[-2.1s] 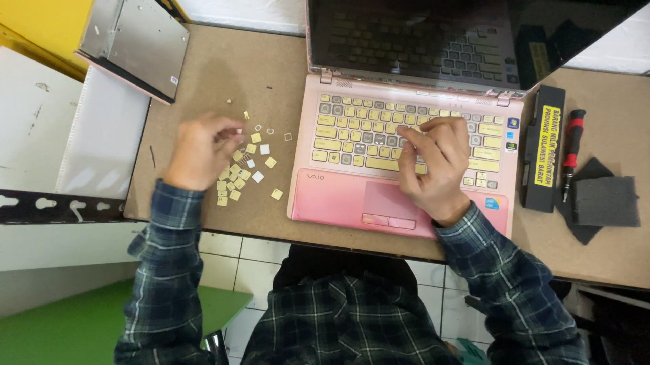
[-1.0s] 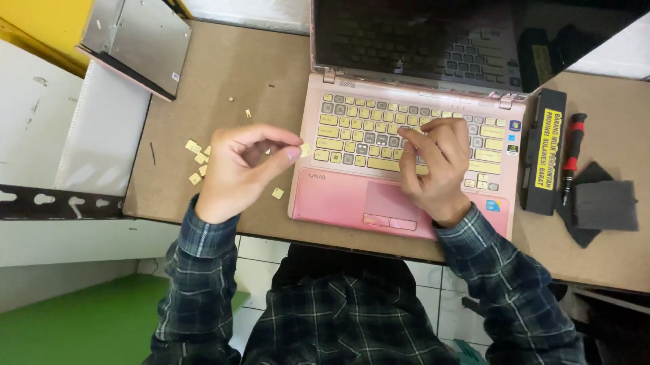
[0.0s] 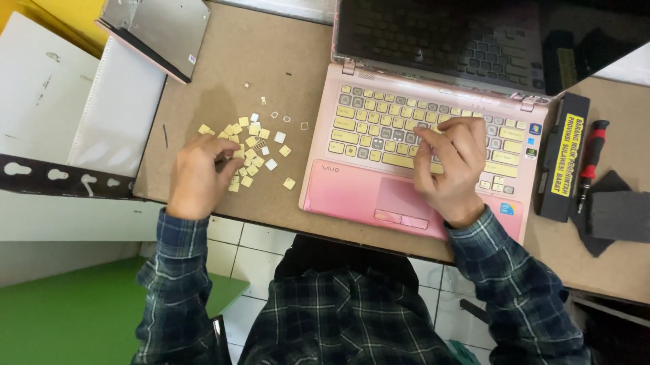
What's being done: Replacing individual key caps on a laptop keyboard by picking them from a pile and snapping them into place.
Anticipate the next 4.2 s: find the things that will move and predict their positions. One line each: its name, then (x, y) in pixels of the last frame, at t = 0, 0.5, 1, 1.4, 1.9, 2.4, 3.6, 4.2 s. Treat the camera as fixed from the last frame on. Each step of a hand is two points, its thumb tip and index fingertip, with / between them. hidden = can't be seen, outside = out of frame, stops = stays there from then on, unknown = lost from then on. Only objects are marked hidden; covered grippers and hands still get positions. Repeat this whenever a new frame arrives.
yellow key cap: hidden (320, 172) (357, 218) (307, 181) (230, 129) (215, 129) (219, 144) (219, 146)
left hand: (241, 164)/(236, 152) (322, 183)/(320, 165) (360, 227)/(359, 217) (301, 188)/(312, 175) (231, 136)/(223, 125) (215, 138)/(211, 125) (225, 148)/(222, 139) (225, 148)/(222, 140)
right hand: (428, 139)/(415, 131) (430, 140)/(415, 132) (429, 140)/(415, 131) (430, 140)/(416, 134) (397, 182)/(381, 179) (394, 183)/(380, 181) (442, 204)/(450, 175) (466, 194)/(469, 171)

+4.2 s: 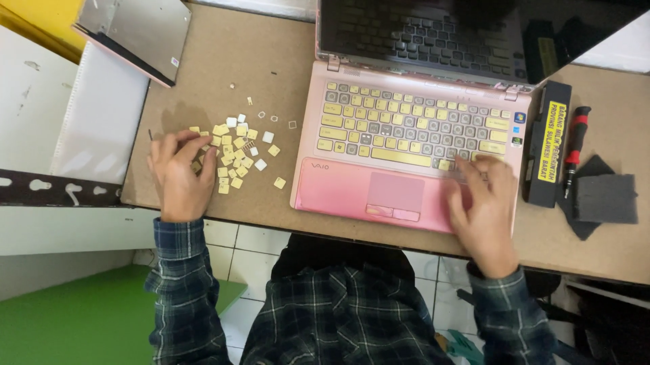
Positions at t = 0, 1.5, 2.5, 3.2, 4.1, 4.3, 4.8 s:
yellow key cap: (206, 148) (207, 148) (206, 149) (201, 149) (196, 141) (190, 138) (194, 133)
left hand: (212, 150)/(208, 142) (212, 151)/(210, 143) (211, 152)/(209, 143) (194, 153)/(197, 145) (199, 143)/(193, 134) (190, 141)/(185, 132) (199, 138)/(187, 127)
right hand: (455, 184)/(457, 162) (428, 185)/(434, 163) (424, 184)/(433, 162) (430, 184)/(438, 164) (441, 167)/(439, 164) (385, 180)/(374, 182) (288, 189)/(277, 180)

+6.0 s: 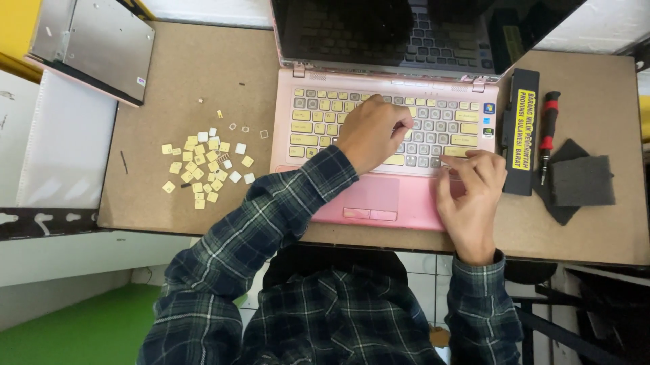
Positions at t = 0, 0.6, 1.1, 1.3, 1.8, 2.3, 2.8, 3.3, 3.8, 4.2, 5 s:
left hand: (401, 134)/(404, 134) (405, 134)/(406, 137) (404, 133)/(407, 137) (406, 122)/(415, 119) (404, 132)/(407, 134) (398, 128)/(400, 134) (400, 132)/(398, 139) (393, 130)/(395, 138) (409, 129)/(399, 142) (402, 130)/(396, 139) (401, 134)/(400, 136)
right hand: (446, 172)/(442, 162) (444, 171)/(440, 161) (441, 170)/(439, 160) (444, 170)/(442, 160) (448, 169)/(449, 158) (446, 170)/(445, 158) (408, 163)/(411, 143) stops

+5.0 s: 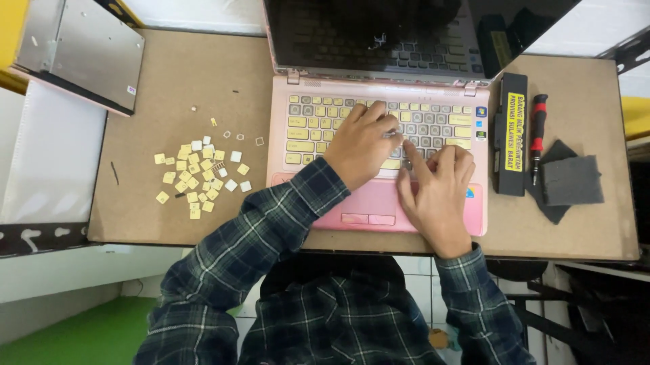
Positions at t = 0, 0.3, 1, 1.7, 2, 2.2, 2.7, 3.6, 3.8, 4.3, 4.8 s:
yellow key cap: hidden hidden hidden (402, 138) (398, 139) (395, 139) (388, 139) stops
yellow key cap: hidden hidden hidden hidden hidden hidden hidden hidden hidden (190, 183) (172, 152)
left hand: (396, 139)/(395, 141) (394, 139)/(397, 141) (401, 140)/(392, 146) (389, 137)/(395, 141) (388, 136)/(395, 142) (391, 138)/(396, 144) (151, 111)/(179, 91) (183, 183)/(192, 179) (187, 181)/(190, 180) (190, 185)/(191, 182) (174, 156)/(169, 136)
right hand: (404, 169)/(405, 146) (404, 169)/(406, 146) (407, 170)/(404, 145) (410, 163)/(406, 141) (408, 163)/(404, 143) (408, 162)/(405, 146) (429, 171)/(421, 153) (418, 170)/(415, 156) (420, 171)/(415, 155) (422, 172)/(418, 156) (478, 169)/(474, 154)

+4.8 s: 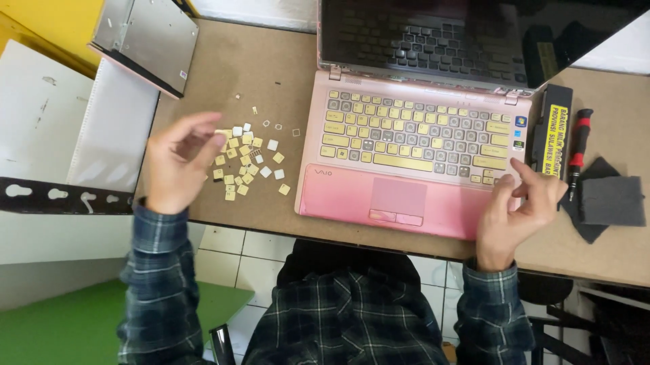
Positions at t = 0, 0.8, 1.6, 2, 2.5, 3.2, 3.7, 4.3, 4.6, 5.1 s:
yellow key cap: (221, 134) (352, 156) (386, 176) (398, 190) (480, 142) (460, 134) stops
left hand: (222, 138)/(221, 118) (349, 164)/(356, 151) (382, 175)/(384, 154) (394, 186)/(399, 174) (355, 174)/(361, 170) (345, 171)/(352, 171) (344, 173)/(351, 172) (345, 174)/(353, 173) (346, 175)/(354, 174) (351, 178)/(358, 176)
right hand: (516, 177)/(514, 162) (511, 176)/(506, 165) (429, 191)/(431, 175) (394, 191)/(397, 182) (475, 150)/(480, 139) (462, 144)/(467, 126) (456, 152)/(454, 135) (471, 156)/(455, 138) (469, 155)/(459, 137) (469, 161)/(455, 138)

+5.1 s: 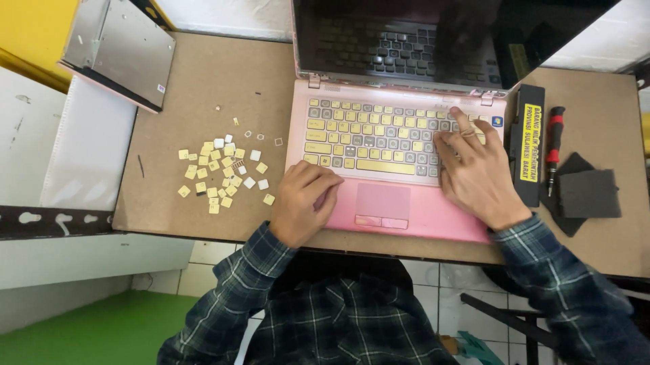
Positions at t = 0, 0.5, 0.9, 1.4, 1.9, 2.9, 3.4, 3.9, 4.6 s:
yellow key cap: hidden hidden hidden hidden hidden hidden hidden (210, 164) (428, 171)
left hand: (334, 185)/(341, 182) (365, 178)/(374, 172) (422, 142)/(433, 138) (430, 143)/(435, 141) (439, 136)/(441, 139) (191, 154)/(202, 144) (196, 163)/(204, 162) (212, 170)/(211, 168) (424, 168)/(422, 176)
right hand: (449, 162)/(435, 140) (460, 155)/(437, 142) (462, 153)/(439, 142) (465, 153)/(444, 142) (474, 152)/(457, 135) (447, 150)/(443, 131) (444, 152)/(442, 132) (447, 151)/(445, 131) (493, 146)/(477, 130)

